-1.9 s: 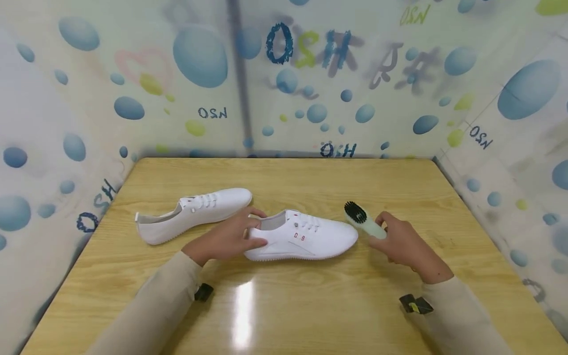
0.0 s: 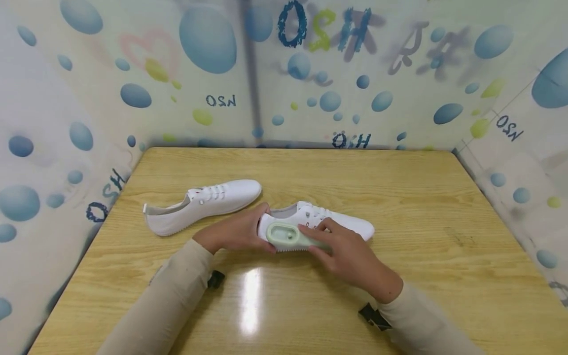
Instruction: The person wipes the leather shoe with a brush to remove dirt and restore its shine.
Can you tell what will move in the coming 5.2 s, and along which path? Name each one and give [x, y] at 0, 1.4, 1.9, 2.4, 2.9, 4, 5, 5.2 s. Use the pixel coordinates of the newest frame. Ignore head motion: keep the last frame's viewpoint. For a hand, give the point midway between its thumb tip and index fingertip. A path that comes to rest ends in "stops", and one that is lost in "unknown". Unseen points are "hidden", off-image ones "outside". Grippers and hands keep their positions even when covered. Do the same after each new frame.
pale green shoe brush: [296, 237] [303, 239] [302, 240] [298, 239] [319, 237] [323, 239] [327, 238] [320, 239]
right hand: [298, 240] [309, 243] [307, 244] [305, 244] [322, 241] [324, 240] [329, 238] [323, 238]

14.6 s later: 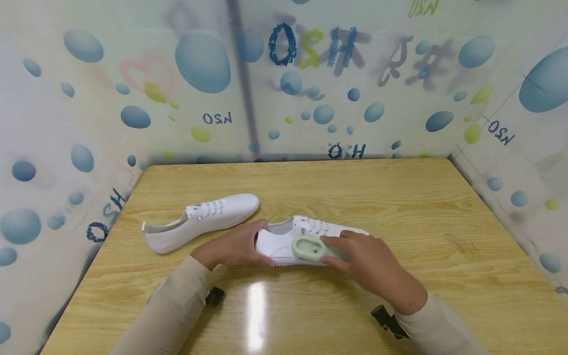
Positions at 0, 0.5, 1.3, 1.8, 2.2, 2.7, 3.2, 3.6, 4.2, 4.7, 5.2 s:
pale green shoe brush: [320, 249] [326, 251] [324, 251] [329, 251] [324, 251] [342, 254] [339, 254] [336, 255] [357, 254] [340, 255] [336, 254]
right hand: [316, 251] [322, 252] [320, 252] [325, 253] [320, 252] [339, 255] [335, 254] [333, 255] [353, 255] [337, 255] [333, 254]

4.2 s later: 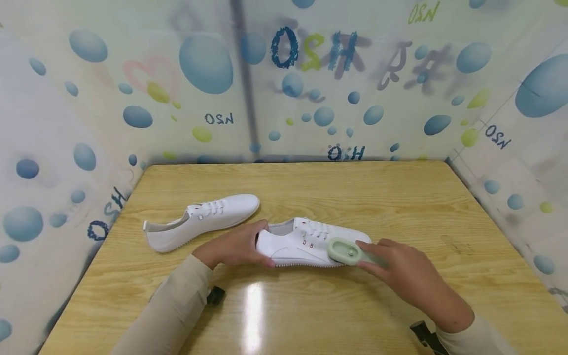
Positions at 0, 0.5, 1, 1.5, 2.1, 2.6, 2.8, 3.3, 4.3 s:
pale green shoe brush: [357, 254] [339, 255] [335, 254] [345, 254] [361, 244] [352, 238] [349, 237] [353, 241] [347, 246]
right hand: [352, 255] [336, 255] [333, 254] [342, 255] [356, 240] [347, 235] [343, 234] [347, 238] [341, 242]

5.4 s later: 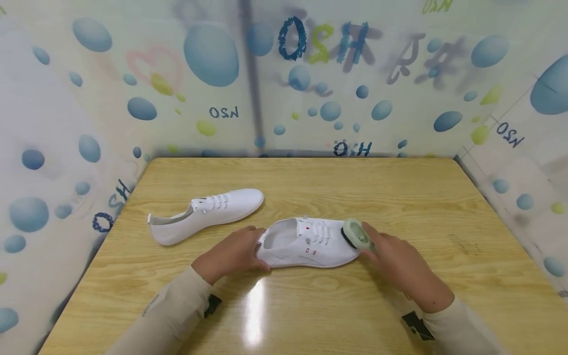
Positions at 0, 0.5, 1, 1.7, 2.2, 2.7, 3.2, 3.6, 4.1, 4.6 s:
white leather shoe: [310, 244] [310, 244] [310, 243] [310, 244] [310, 243] [314, 235] [312, 241] [305, 248] [305, 252] [301, 259]
pale green shoe brush: [364, 241] [364, 236] [362, 235] [364, 235] [361, 240] [369, 221] [369, 219] [357, 230] [356, 235] [317, 246]
left hand: [265, 255] [265, 253] [264, 250] [265, 252] [265, 251] [265, 246] [260, 241] [253, 240] [261, 233] [261, 240]
right hand: [356, 239] [357, 233] [356, 234] [357, 233] [353, 237] [366, 219] [365, 216] [351, 227] [361, 239] [318, 248]

